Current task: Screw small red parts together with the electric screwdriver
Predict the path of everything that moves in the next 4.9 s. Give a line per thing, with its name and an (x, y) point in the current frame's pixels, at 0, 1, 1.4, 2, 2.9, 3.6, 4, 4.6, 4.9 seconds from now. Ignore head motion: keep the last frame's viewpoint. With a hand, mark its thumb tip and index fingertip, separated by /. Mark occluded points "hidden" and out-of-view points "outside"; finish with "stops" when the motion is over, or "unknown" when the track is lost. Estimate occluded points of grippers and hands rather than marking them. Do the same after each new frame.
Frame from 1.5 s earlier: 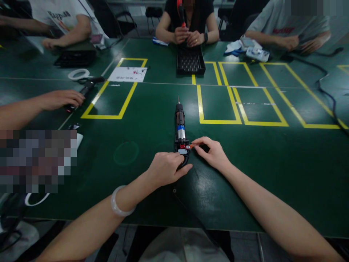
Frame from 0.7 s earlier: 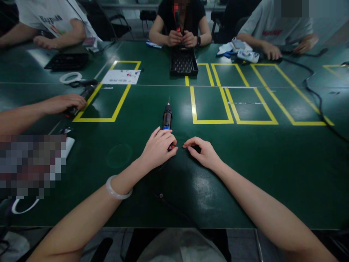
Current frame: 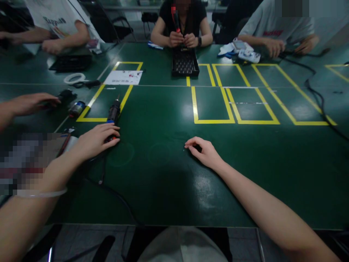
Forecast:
black corded electric screwdriver with blue band: (111, 120) (100, 121) (100, 121) (100, 121) (100, 121) (131, 126) (160, 129) (164, 133) (164, 133)
small red and silver part: (111, 138) (168, 138) (182, 148) (182, 149) (184, 147) (184, 146) (185, 145) (183, 149) (182, 151)
left hand: (120, 141)/(119, 137) (172, 140)/(172, 135) (181, 151)/(182, 148) (182, 152)/(181, 149) (95, 152)/(87, 150) (159, 145)/(153, 149) (180, 163)/(174, 165) (180, 170)/(175, 170) (180, 172)/(174, 173)
right hand: (190, 148)/(186, 146) (190, 148)/(186, 147) (183, 151)/(183, 149) (185, 152)/(184, 147) (186, 150)/(185, 147) (186, 149)/(187, 146) (188, 148)/(187, 144) (184, 152)/(184, 149) (185, 153)/(182, 151)

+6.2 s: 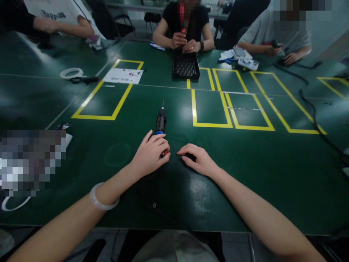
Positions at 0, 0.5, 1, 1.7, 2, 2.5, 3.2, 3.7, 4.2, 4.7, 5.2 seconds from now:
black corded electric screwdriver with blue band: (160, 132) (117, 122) (84, 118) (85, 119) (85, 119) (85, 119) (85, 119) (85, 119) (85, 119) (92, 118) (137, 125)
small red and silver part: (165, 152) (117, 140) (85, 134) (171, 144) (181, 153) (181, 154) (182, 154) (182, 152) (182, 153) (181, 152) (184, 150)
left hand: (170, 153)/(168, 154) (124, 142)/(124, 141) (93, 137)/(81, 126) (173, 145)/(176, 143) (181, 153)/(180, 144) (178, 147)/(180, 152) (182, 157)/(180, 154) (181, 154)/(179, 150) (106, 137)/(98, 131) (104, 143)/(94, 148) (160, 146)/(152, 149)
right hand: (183, 158)/(177, 156) (184, 157)/(178, 157) (183, 158)/(179, 157) (184, 155)/(180, 149) (182, 157)/(181, 150) (181, 158)/(180, 154) (182, 158)/(181, 151) (183, 157)/(182, 152) (183, 156)/(183, 152) (183, 156)/(182, 152) (185, 153)/(185, 149)

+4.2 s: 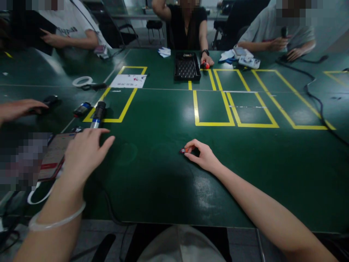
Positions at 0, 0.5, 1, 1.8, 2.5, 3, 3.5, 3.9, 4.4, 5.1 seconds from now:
black corded electric screwdriver with blue band: (97, 121) (102, 120) (142, 125) (176, 131) (176, 130) (170, 130) (130, 127) (105, 122) (100, 124) (101, 123)
small red and silver part: (184, 151) (184, 150) (186, 148) (185, 149) (182, 150) (173, 149) (132, 142) (105, 140) (101, 140) (175, 140)
left hand: (114, 138)/(107, 133) (112, 143)/(103, 149) (164, 145)/(157, 148) (182, 167)/(176, 168) (185, 152)/(187, 143) (177, 151)/(178, 147) (137, 145)/(138, 140) (113, 140)/(112, 133) (107, 138)/(98, 136) (176, 142)/(177, 139)

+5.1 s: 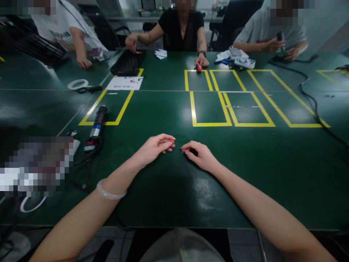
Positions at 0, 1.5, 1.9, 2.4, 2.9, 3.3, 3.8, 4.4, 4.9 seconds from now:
black corded electric screwdriver with blue band: (97, 127) (97, 127) (97, 127) (97, 127) (98, 127) (115, 128) (163, 130) (171, 134) (169, 134)
small red and silver part: (172, 142) (183, 148) (183, 150) (183, 149) (183, 150) (184, 149) (186, 147) (182, 152) (180, 152)
left hand: (174, 144)/(175, 140) (180, 150)/(180, 154) (180, 151)/(177, 156) (128, 145)/(128, 143) (101, 156)/(93, 162) (139, 144)/(132, 148) (177, 159)/(172, 161) (181, 168)/(175, 169) (177, 154)/(172, 157)
right hand: (186, 152)/(181, 150) (186, 151)/(184, 148) (184, 153)/(182, 151) (185, 153)/(183, 150) (185, 153)/(183, 150) (186, 152)/(183, 148) (188, 149)/(186, 145) (185, 154)/(181, 151) (185, 154)/(180, 152)

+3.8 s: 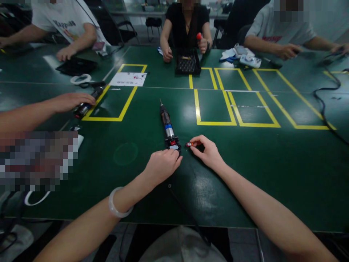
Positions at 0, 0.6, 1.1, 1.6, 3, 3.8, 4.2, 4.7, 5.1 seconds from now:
black corded electric screwdriver with blue band: (168, 127) (177, 132) (176, 131) (174, 130) (100, 124) stops
small red and silver part: (190, 145) (186, 150) (184, 150) (183, 148) (104, 141) (162, 139) (188, 150) stops
left hand: (181, 157)/(175, 159) (185, 166)/(179, 167) (182, 152)/(177, 155) (183, 150)/(184, 147) (110, 140)/(103, 136) (165, 142)/(165, 141) (187, 151)/(187, 141) (186, 152)/(187, 144) (187, 150)/(187, 148)
right hand: (192, 148)/(191, 143) (190, 152)/(186, 149) (190, 152)/(185, 150) (191, 153)/(184, 150) (190, 152)/(185, 152) (190, 152)/(185, 152) (188, 155)/(185, 147) (189, 151)/(188, 147) (189, 152)/(188, 148)

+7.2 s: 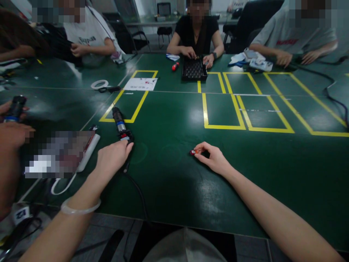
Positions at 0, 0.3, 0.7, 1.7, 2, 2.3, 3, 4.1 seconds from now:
black corded electric screwdriver with blue band: (121, 124) (132, 125) (169, 129) (184, 134) (183, 133) (177, 133) (126, 127) (113, 126)
small red and silver part: (194, 152) (193, 152) (194, 151) (191, 153) (192, 151) (183, 153) (125, 143) (144, 137)
left hand: (133, 144)/(126, 150) (153, 141)/(146, 144) (181, 158)/(176, 160) (192, 165)/(182, 164) (195, 153)/(192, 149) (186, 153)/(185, 151) (131, 144)/(131, 141) (146, 135)/(145, 135)

